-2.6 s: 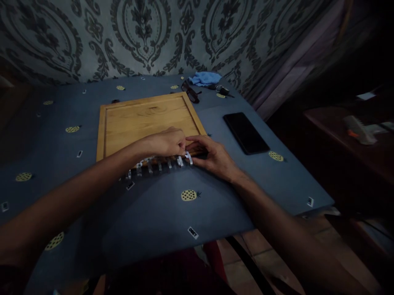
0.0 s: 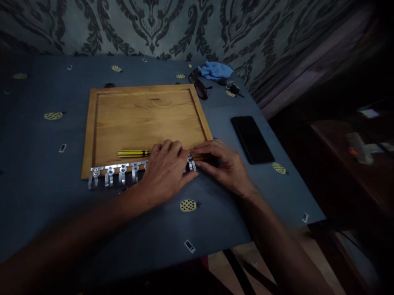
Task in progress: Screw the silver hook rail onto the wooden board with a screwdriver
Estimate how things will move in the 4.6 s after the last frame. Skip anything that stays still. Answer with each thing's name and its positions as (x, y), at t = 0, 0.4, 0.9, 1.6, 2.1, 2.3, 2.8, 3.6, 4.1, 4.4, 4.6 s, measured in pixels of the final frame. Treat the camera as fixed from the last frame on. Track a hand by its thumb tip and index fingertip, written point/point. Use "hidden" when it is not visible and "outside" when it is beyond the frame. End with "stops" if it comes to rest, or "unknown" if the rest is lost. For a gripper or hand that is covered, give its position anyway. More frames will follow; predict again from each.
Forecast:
yellow and black screwdriver: (143, 153) (143, 153) (143, 153) (143, 153) (134, 150) (148, 111) (242, 143) (229, 145) (228, 149) (225, 149) (222, 147)
right hand: (193, 163)/(191, 155) (192, 162)/(189, 160) (190, 162)/(187, 160) (191, 148)/(188, 141) (137, 147)/(135, 148) (137, 110)/(138, 101) (251, 132)/(244, 129) (230, 138)/(230, 137) (214, 143)/(231, 145) (210, 142)/(229, 143) (217, 145)/(218, 133)

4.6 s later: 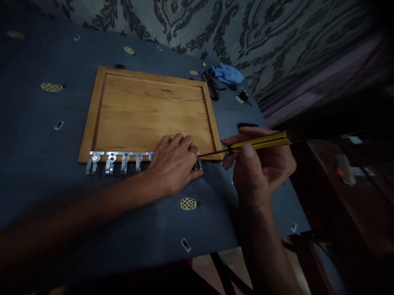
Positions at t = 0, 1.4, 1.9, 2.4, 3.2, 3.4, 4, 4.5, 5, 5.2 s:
yellow and black screwdriver: (245, 146) (243, 149) (238, 148) (217, 131) (248, 137) (247, 137) (239, 136) (240, 140) stops
right hand: (240, 143)/(239, 132) (227, 147)/(229, 144) (219, 149)/(224, 143) (200, 137)/(202, 124) (235, 127)/(236, 133) (231, 130)/(235, 135) (237, 133)/(224, 131) (224, 140)/(226, 135) (220, 146)/(224, 141) (228, 145)/(224, 130)

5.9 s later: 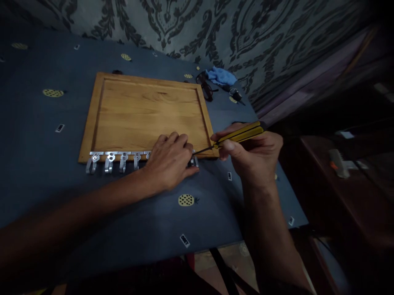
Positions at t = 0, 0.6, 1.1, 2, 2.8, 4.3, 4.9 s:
right hand: (219, 141)/(218, 137) (224, 129)/(225, 133) (215, 138)/(218, 127) (206, 144)/(220, 143) (221, 132)/(226, 137) (227, 128)/(228, 137) (209, 140)/(211, 135)

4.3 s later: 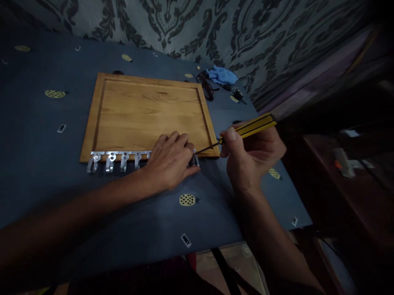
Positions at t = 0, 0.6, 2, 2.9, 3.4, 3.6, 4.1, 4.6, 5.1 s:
yellow and black screwdriver: (237, 134) (231, 134) (230, 137) (247, 136) (236, 136) (232, 136) (230, 135) (231, 139) (238, 136)
right hand: (229, 127)/(230, 135) (211, 139)/(212, 134) (208, 139)/(218, 140) (238, 129)/(237, 130) (224, 129)/(225, 134) (217, 133)/(222, 136) (220, 136)/(218, 130) (210, 137)/(219, 140) (227, 130)/(230, 138)

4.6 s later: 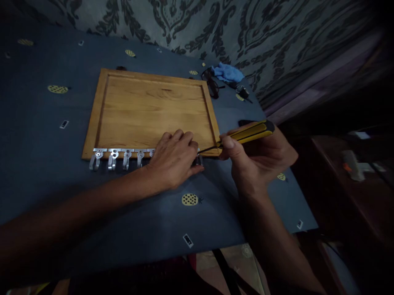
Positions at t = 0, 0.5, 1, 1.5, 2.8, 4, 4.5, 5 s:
right hand: (216, 136)/(225, 139) (234, 128)/(236, 137) (221, 133)/(227, 136) (226, 134)/(224, 130) (225, 132)/(226, 135) (239, 129)/(238, 136) (223, 134)/(227, 134) (221, 135)/(224, 137)

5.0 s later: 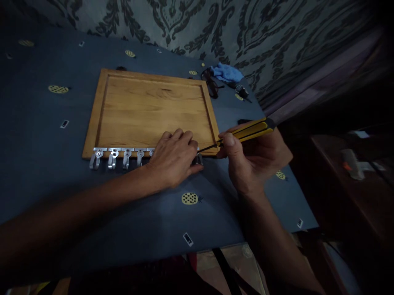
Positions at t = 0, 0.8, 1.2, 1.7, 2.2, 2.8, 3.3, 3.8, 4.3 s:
yellow and black screwdriver: (238, 136) (234, 132) (233, 134) (232, 133) (238, 125) (241, 118) (246, 121) (249, 114) (244, 107)
left hand: (200, 165)/(191, 151) (201, 165)/(191, 151) (201, 165)/(191, 150) (199, 167)/(190, 148) (270, 121)/(266, 127) (270, 118)/(260, 129) (261, 125)/(261, 131) (259, 115)/(272, 124) (341, 73)/(271, 116)
right hand: (221, 133)/(223, 135) (217, 131)/(219, 131) (213, 133)/(219, 134) (214, 130)/(223, 133) (217, 132)/(226, 137) (196, 172)/(192, 148) (196, 168)/(192, 153) (195, 169)/(192, 152) (194, 168)/(192, 150)

